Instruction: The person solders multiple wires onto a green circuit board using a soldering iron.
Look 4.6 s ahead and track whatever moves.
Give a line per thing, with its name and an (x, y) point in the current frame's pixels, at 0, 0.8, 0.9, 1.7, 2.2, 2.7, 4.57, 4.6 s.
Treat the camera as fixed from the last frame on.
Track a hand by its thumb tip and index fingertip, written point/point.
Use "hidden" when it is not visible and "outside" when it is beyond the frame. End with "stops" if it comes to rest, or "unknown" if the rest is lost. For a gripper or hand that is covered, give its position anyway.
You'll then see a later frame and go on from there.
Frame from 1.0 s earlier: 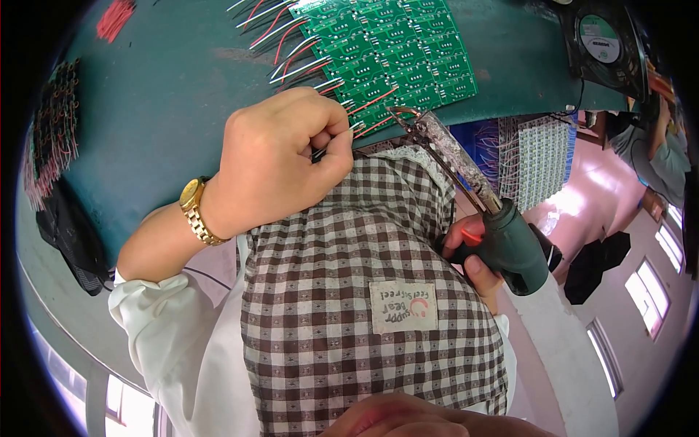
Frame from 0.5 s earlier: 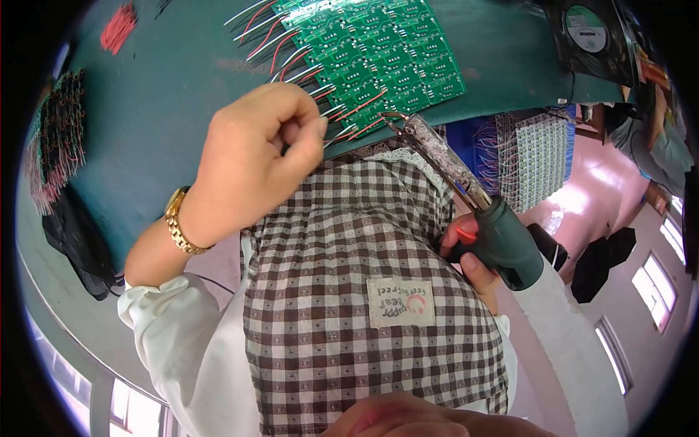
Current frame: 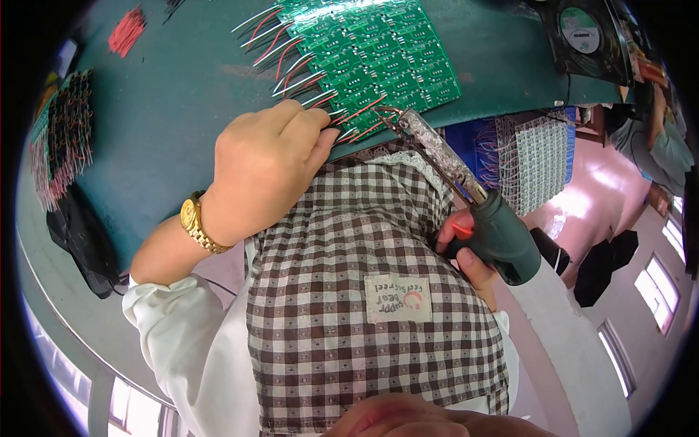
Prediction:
green-handled soldering gun: (483, 208) (480, 192) (477, 195) (471, 206) (496, 206) (495, 203) (466, 218) (466, 218)
left hand: (325, 128)/(320, 123) (321, 119)/(317, 114) (325, 123)/(323, 120) (325, 125)/(317, 125) (324, 125)/(318, 124) (322, 124)/(319, 123) (331, 167)/(342, 140) (331, 167)/(342, 140)
right hand: (461, 257)/(451, 218) (453, 243)/(449, 211) (450, 245)/(445, 214) (448, 252)/(443, 225) (464, 265)/(457, 223) (463, 254)/(464, 209) (451, 261)/(446, 233) (451, 261)/(446, 233)

